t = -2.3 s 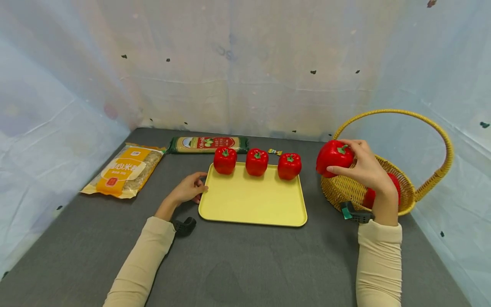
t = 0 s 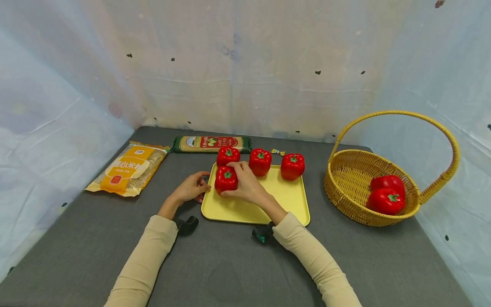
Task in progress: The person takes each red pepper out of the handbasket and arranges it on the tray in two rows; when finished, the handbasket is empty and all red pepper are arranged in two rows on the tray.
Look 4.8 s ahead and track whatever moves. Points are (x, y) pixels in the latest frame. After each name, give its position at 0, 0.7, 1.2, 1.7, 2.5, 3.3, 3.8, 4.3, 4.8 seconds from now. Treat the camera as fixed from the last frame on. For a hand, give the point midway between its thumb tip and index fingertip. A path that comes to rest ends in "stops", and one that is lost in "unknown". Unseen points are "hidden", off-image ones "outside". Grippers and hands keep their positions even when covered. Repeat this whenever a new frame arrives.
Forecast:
right hand: (221, 180) (221, 179) (220, 179) (229, 178) (299, 166) (366, 160) (377, 164) (379, 171) (378, 177)

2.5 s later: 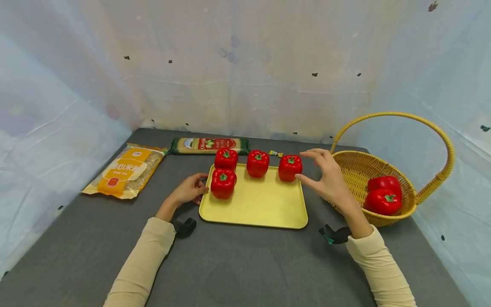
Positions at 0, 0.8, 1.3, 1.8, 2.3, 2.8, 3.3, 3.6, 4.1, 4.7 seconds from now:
red bell pepper: (384, 185) (384, 185) (384, 185) (382, 184) (381, 183) (381, 174) (372, 160) (357, 157) (318, 156) (278, 166)
right hand: (297, 167) (363, 161) (374, 165) (376, 171) (375, 178) (380, 166) (376, 152) (362, 152) (322, 153) (280, 165)

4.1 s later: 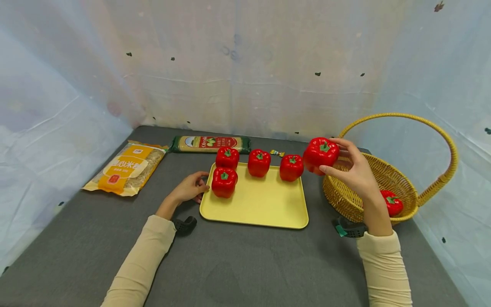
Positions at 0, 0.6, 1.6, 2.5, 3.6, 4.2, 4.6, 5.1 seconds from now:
red bell pepper: (321, 156) (280, 166) (260, 181) stops
right hand: (325, 154) (282, 164) (261, 181) (260, 182) (285, 170) (339, 167) (358, 169) (370, 181)

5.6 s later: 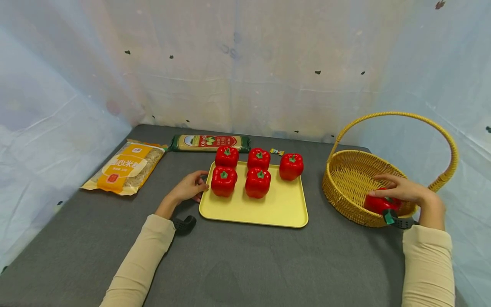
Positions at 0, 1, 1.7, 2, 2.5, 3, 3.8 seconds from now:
red bell pepper: (383, 201) (379, 197) (373, 171) (356, 166) (322, 169) (302, 179) (293, 186)
right hand: (371, 187) (372, 190) (369, 167) (355, 162) (318, 166) (296, 177) (288, 183)

